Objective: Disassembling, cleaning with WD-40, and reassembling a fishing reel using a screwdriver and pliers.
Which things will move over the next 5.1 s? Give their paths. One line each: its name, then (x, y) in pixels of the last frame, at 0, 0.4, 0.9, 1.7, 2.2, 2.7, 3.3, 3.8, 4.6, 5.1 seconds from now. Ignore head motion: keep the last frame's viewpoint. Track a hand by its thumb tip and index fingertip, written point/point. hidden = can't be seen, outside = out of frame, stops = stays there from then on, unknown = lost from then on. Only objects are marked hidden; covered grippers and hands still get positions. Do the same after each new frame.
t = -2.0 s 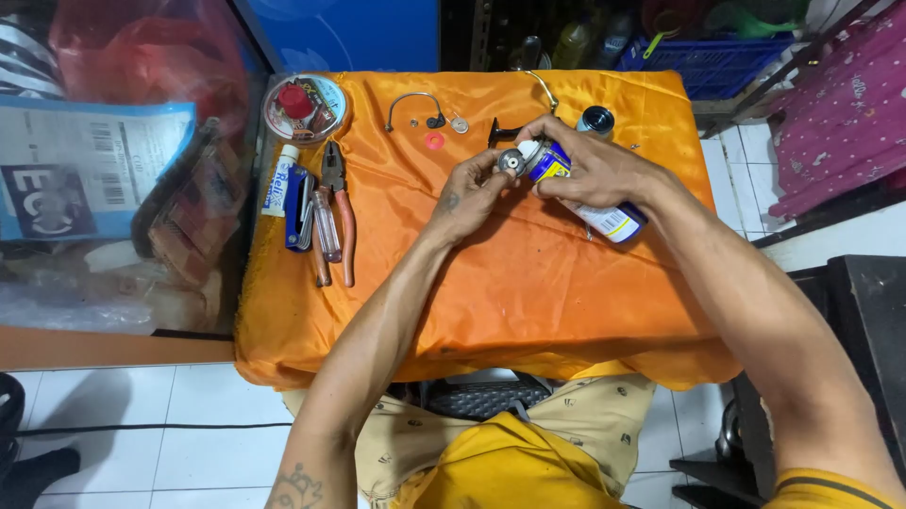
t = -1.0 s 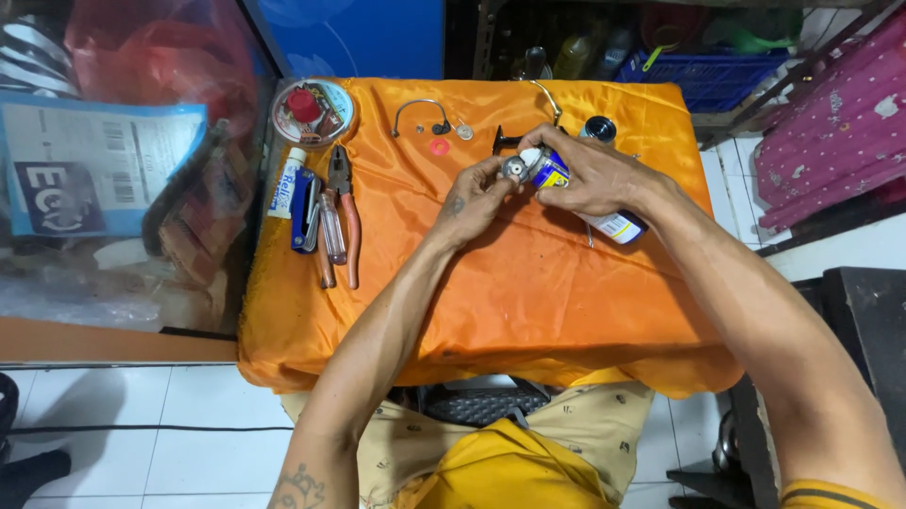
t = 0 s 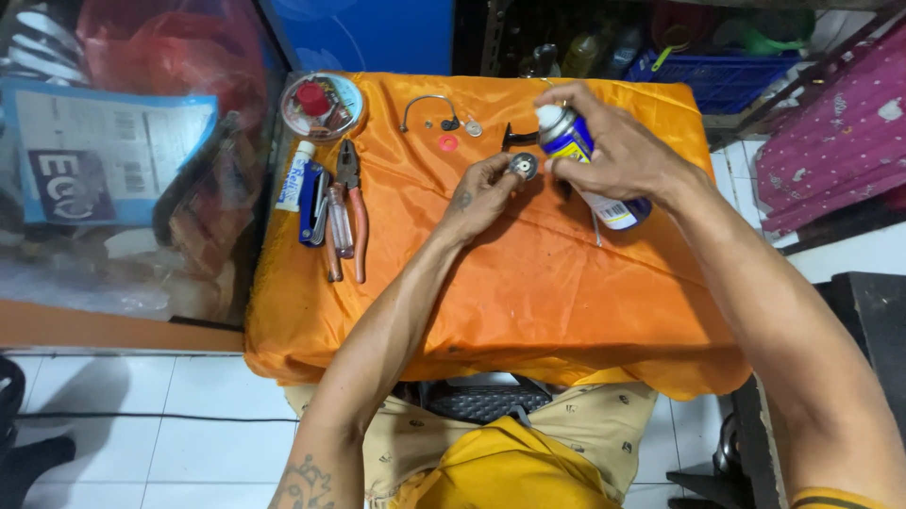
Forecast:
WD-40 spray can: (589, 167) (328, 202) (219, 289) (233, 276) stops
red-grip screwdriver: (595, 226) (595, 226) (595, 226) (594, 201) (594, 186) (631, 177) (660, 116) (609, 135) (624, 151) (605, 164)
black fishing reel body with gold handle: (527, 136) (527, 136) (527, 136) (527, 136) (527, 136) (527, 136) (527, 136) (577, 134) (557, 130) (557, 130)
left hand: (520, 174)/(538, 167) (515, 170)/(525, 161) (517, 183)/(524, 168) (530, 184)/(533, 166) (525, 192)/(529, 176) (523, 184)/(527, 169) (518, 178)/(524, 160) stops
right hand: (552, 165)/(538, 106) (303, 246)/(302, 147) (203, 325)/(184, 258) (543, 160)/(544, 161) (586, 209)/(594, 180) (624, 199)/(620, 176) (647, 114)/(611, 120) (585, 136)/(595, 158) (599, 147)/(582, 171) (562, 160)/(560, 164)

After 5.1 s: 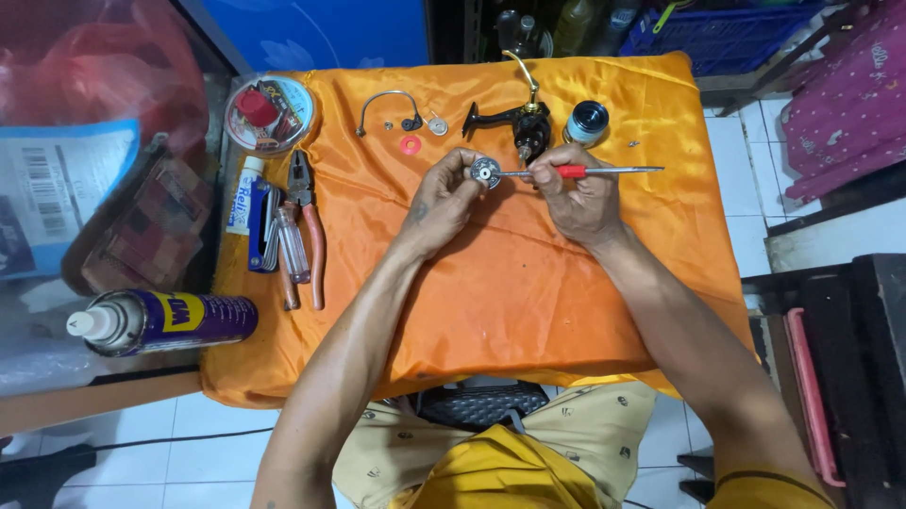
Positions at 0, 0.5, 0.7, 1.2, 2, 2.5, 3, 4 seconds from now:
red-grip screwdriver: (572, 171) (568, 183) (563, 173) (565, 134) (549, 201) (548, 206) (542, 214) (544, 214)
left hand: (483, 185)/(491, 169) (476, 180)/(486, 165) (476, 181)/(486, 166) (477, 181)/(485, 175) (478, 177)/(488, 163) (480, 177)/(496, 156) (477, 173)/(496, 148) (480, 173)/(496, 145)
right hand: (528, 164)/(528, 167) (532, 171)/(527, 170) (531, 162)/(535, 145) (546, 148)/(628, 92) (505, 186)/(504, 177) (509, 191)/(503, 189) (510, 197)/(503, 197) (507, 196)/(509, 197)

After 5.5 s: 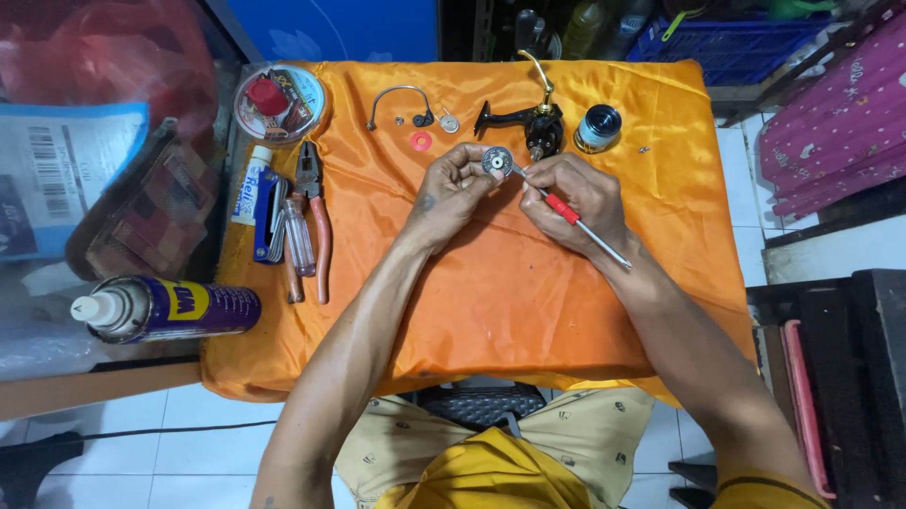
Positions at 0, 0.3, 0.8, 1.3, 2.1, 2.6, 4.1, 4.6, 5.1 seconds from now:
right hand: (527, 186)/(529, 183) (527, 185)/(530, 186) (526, 185)/(532, 187) (526, 184)/(531, 185) (522, 195)/(529, 196) (521, 193)/(527, 194) (514, 201)/(522, 205) (515, 202)/(521, 205) (519, 194)/(525, 199)

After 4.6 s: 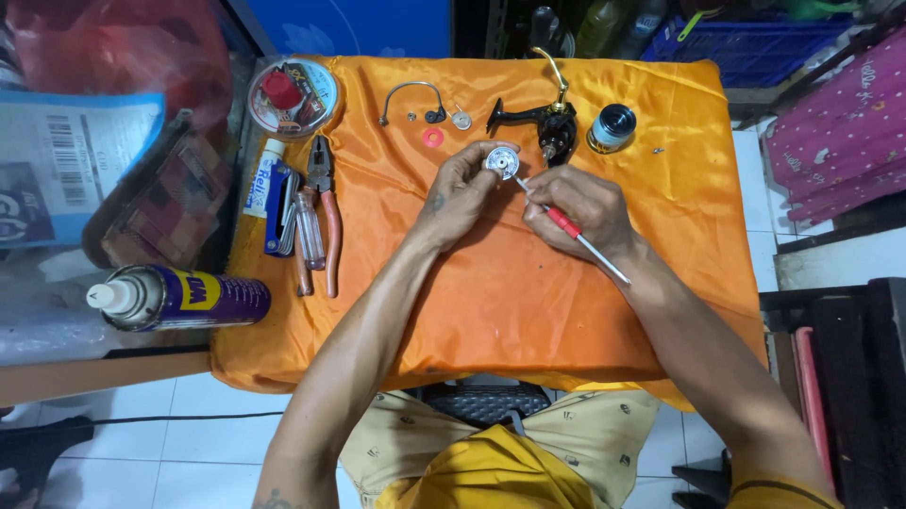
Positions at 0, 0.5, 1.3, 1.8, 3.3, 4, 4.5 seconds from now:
red-grip screwdriver: (563, 222) (566, 218) (568, 216) (576, 206) (573, 207) (570, 210) (577, 215)
right hand: (527, 201)/(533, 204) (531, 193)/(537, 197) (531, 190)/(538, 194) (534, 189)/(545, 187) stops

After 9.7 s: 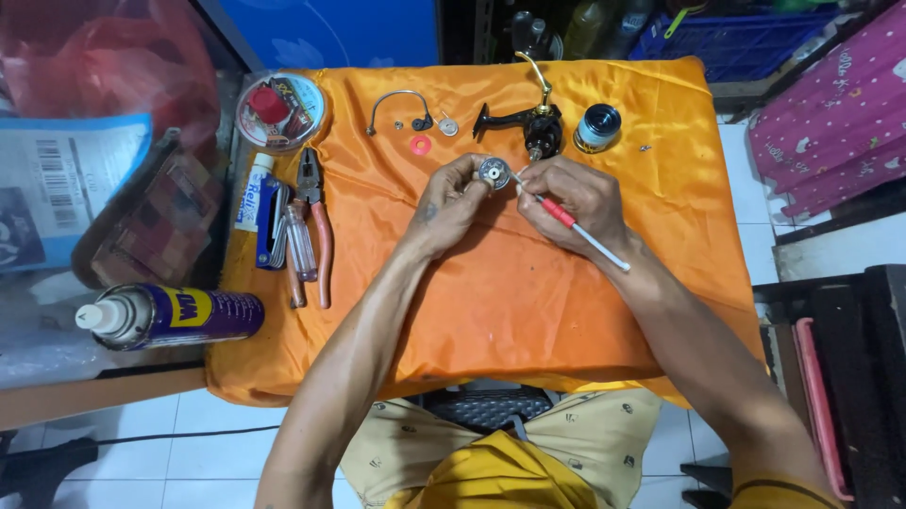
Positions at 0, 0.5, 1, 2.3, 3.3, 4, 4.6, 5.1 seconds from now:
round metal reel part: (494, 173) (493, 172) (494, 174) (500, 177) (504, 185) stops
left hand: (493, 184)/(505, 174) (492, 185)/(504, 171) (492, 184)/(503, 173) (503, 187)/(509, 164) (505, 195)/(517, 173) (510, 202)/(522, 176) stops

